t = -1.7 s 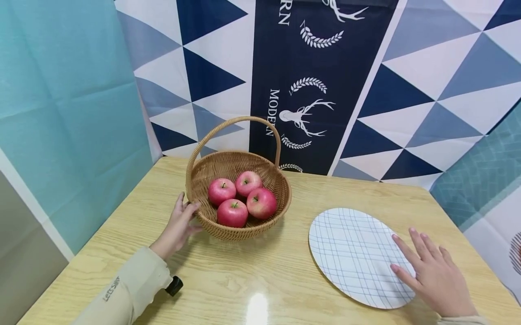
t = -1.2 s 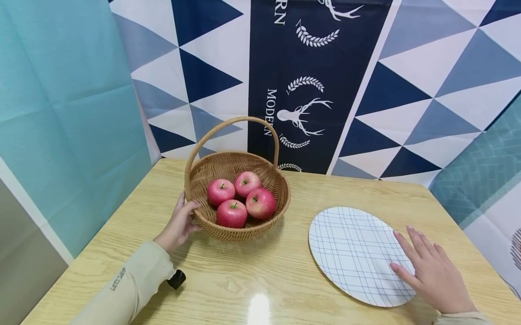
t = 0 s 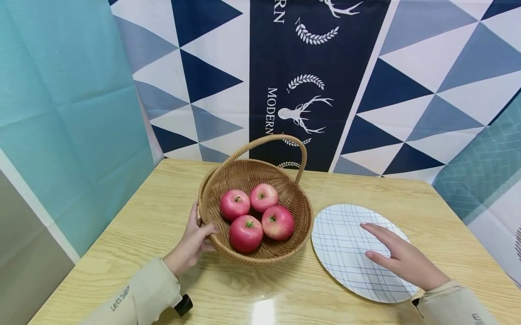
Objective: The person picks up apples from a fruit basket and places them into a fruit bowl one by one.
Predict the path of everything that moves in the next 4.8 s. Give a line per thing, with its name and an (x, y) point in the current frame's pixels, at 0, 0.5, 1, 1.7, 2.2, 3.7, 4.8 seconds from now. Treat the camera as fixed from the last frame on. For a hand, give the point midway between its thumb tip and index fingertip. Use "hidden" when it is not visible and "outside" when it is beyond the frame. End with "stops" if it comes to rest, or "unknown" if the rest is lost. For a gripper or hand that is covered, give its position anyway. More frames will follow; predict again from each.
wicker basket with handle: (256, 210) (269, 223) stops
red apple with yellow patch: (278, 223) (293, 236) (291, 236) (291, 236) (291, 236) (288, 232) (288, 233)
pinkish red apple: (264, 198) (276, 208) (270, 207) stops
left hand: (214, 213) (225, 226) (220, 210) (243, 177) (246, 172) (243, 187) (243, 187)
right hand: (372, 239) (368, 242) (367, 230) (334, 221) (310, 224) (292, 234) (292, 235)

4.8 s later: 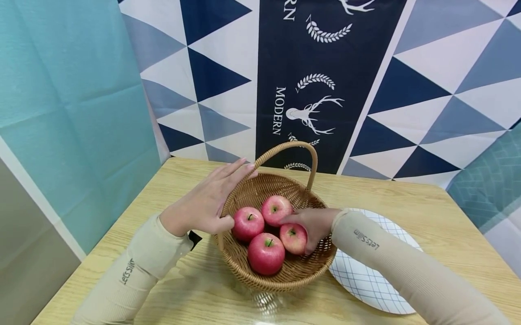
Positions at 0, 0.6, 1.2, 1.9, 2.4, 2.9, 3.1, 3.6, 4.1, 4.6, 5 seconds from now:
red apple with yellow patch: (296, 237) (297, 237) (298, 236) (296, 246) (292, 245) (296, 233) (296, 228) (305, 212) (305, 200) (321, 203) (341, 204)
right hand: (300, 240) (300, 235) (296, 232) (306, 245) (303, 245) (302, 234) (300, 229) (309, 216) (312, 205) (328, 206) (348, 207)

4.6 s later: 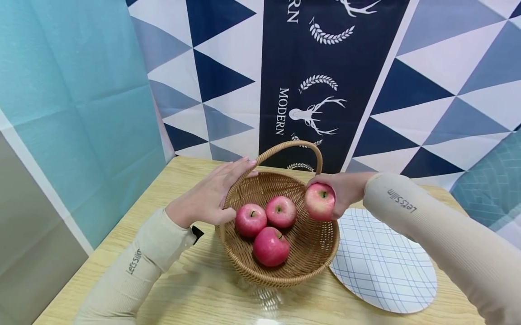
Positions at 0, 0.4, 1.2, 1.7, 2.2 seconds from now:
red apple with yellow patch: (322, 202) (342, 203) (414, 216) (421, 217) (411, 221)
right hand: (329, 205) (349, 206) (421, 215) (428, 215) (417, 219)

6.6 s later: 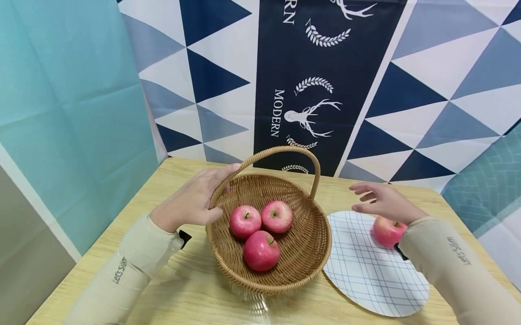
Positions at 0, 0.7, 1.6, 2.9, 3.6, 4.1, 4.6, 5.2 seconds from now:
right hand: (359, 200) (317, 208) (285, 198) (274, 202) (282, 212) (280, 215) stops

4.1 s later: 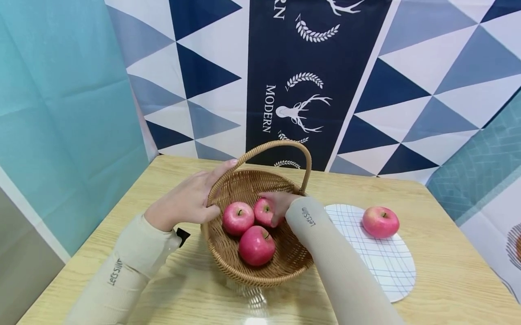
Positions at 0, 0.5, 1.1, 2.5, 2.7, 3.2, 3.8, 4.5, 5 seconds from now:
pinkish red apple: (269, 211) (268, 212) (270, 210) (282, 196) (286, 201) (300, 203) (326, 203) (366, 201) (368, 197)
right hand: (274, 210) (273, 211) (276, 213) (287, 198) (292, 203) (305, 205) (333, 206) (372, 204) (373, 198)

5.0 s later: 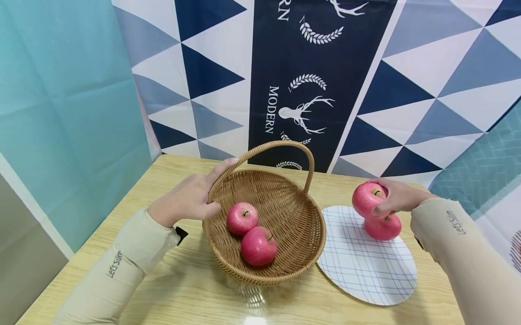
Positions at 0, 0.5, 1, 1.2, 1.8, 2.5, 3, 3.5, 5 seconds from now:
pinkish red apple: (370, 200) (359, 204) (353, 206) (352, 208) (343, 211) (337, 215) stops
right hand: (375, 200) (365, 205) (359, 205) (358, 207) (349, 209) (341, 211) (344, 209) (349, 189) (294, 185)

